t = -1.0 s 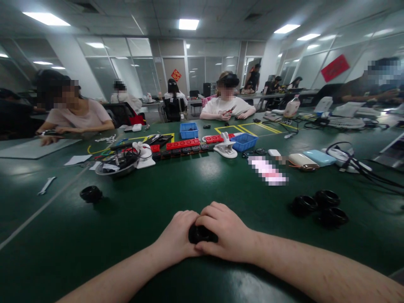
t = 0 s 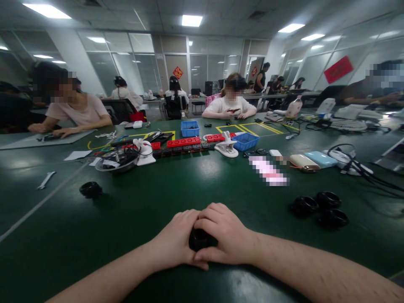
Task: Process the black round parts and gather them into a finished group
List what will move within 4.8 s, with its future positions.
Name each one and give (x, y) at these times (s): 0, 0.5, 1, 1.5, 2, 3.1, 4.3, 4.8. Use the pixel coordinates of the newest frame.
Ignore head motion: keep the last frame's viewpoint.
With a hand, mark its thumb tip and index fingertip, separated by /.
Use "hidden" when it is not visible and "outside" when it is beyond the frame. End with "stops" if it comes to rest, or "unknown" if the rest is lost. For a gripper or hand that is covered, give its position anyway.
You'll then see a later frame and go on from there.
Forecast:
black threaded round fitting: (199, 241) (199, 238) (198, 238) (199, 237) (198, 235) (195, 231) (199, 236) (198, 244)
left hand: (208, 268)/(209, 223) (200, 252)/(200, 237) (203, 261)/(209, 223) (201, 246)/(202, 233) (200, 247)/(204, 229) (198, 243)/(204, 225) (196, 248)/(200, 237) (199, 266)/(209, 235)
right hand: (193, 261)/(192, 230) (206, 249)/(194, 242) (196, 258)/(191, 231) (203, 244)/(195, 234) (199, 249)/(194, 238) (207, 240)/(194, 240) (204, 249)/(191, 235) (199, 265)/(190, 245)

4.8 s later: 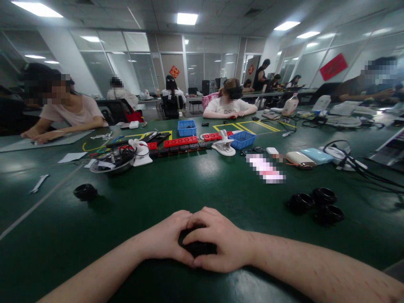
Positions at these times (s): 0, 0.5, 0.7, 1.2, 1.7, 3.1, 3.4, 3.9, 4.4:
black threaded round fitting: (194, 244) (199, 238) (195, 239) (193, 238) (195, 234) (191, 236) (195, 232) (191, 216) (192, 213)
black ring nut: (199, 242) (201, 235) (200, 238) (199, 237) (199, 232) (197, 235) (208, 210) (211, 201) (208, 205)
left hand: (196, 266)/(206, 234) (205, 252)/(199, 234) (197, 252)/(201, 235) (190, 249)/(205, 222) (200, 255)/(203, 213) (190, 250)/(202, 232) (190, 248)/(197, 226) (195, 227)/(189, 215) (194, 224)/(192, 203)
right hand: (195, 266)/(186, 246) (191, 259)/(191, 232) (197, 253)/(188, 239) (199, 254)/(186, 246) (191, 254)/(187, 223) (197, 253)/(183, 234) (199, 220)/(199, 204) (202, 206)/(206, 198) (203, 212)/(203, 204)

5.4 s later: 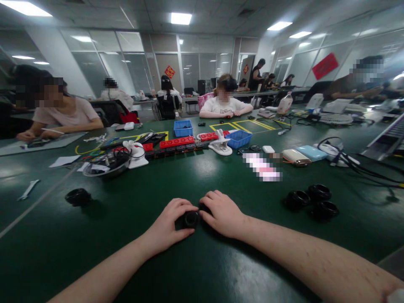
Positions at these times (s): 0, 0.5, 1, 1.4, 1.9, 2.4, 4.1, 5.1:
black threaded round fitting: (191, 219) (190, 214) (189, 214) (196, 229) (196, 229) (160, 253) hidden (102, 194)
left hand: (190, 227)/(198, 211) (190, 222)/(192, 200) (189, 224)/(192, 208) (194, 244)/(202, 222) (196, 239)/(200, 220) (162, 259)/(164, 236) unknown

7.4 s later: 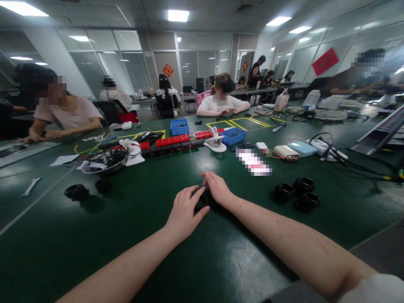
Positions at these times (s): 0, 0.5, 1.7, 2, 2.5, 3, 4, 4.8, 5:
black ring nut: (201, 202) (201, 198) (124, 189) (120, 187) (115, 181) (82, 182) (99, 184) (98, 188) (98, 188)
left hand: (207, 207)/(206, 189) (202, 209)/(209, 197) (130, 190)/(130, 181) (128, 189)/(125, 181) (123, 182)/(116, 175) (94, 179)/(82, 172) (107, 183)/(101, 179) (192, 286)/(203, 231) unknown

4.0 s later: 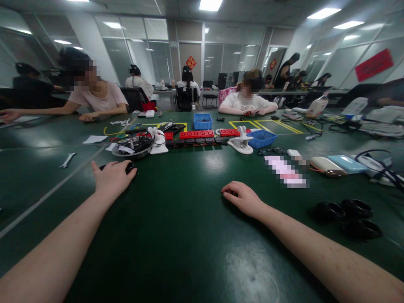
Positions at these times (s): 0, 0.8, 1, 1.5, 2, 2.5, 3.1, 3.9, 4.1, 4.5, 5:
black round fitting with ring nut: (329, 212) (329, 212) (329, 212) (329, 212) (312, 203) (251, 198) (203, 218) (197, 228) (195, 227) (184, 231) (193, 227)
left hand: (136, 168)/(130, 163) (229, 298)/(237, 239) unknown
right hand: (224, 194)/(223, 193) (223, 194)/(222, 191) (223, 193)/(222, 188) (324, 185)/(319, 179) (302, 196)/(305, 191) (249, 197)/(250, 189) (202, 216)/(194, 192) (187, 240)/(193, 222) (191, 238)/(193, 226) (192, 248)/(182, 241) (199, 229)/(189, 221)

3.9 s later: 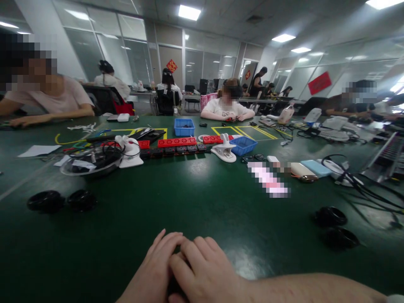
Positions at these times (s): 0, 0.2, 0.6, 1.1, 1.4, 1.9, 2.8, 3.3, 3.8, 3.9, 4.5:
black round fitting with ring nut: (177, 268) (174, 268) (159, 281) (170, 275) (176, 277) (184, 279) (185, 267) hidden hidden hidden (184, 283)
left hand: (177, 280)/(189, 243) (176, 285)/(189, 246) (172, 294)/(192, 269) (181, 284)/(196, 247) (194, 261)/(195, 235) outside/(205, 241) (179, 279)/(198, 241) (185, 293)/(200, 233) (188, 264)/(193, 244) (188, 263)/(193, 247) outside/(207, 241)
right hand: (160, 302)/(171, 265) (167, 297)/(170, 273) outside (178, 282)/(164, 272) (185, 255)/(177, 250) outside/(165, 286) (185, 288)/(171, 271) outside/(175, 294) (178, 279)/(169, 270) (182, 271)/(171, 267) outside/(170, 277)

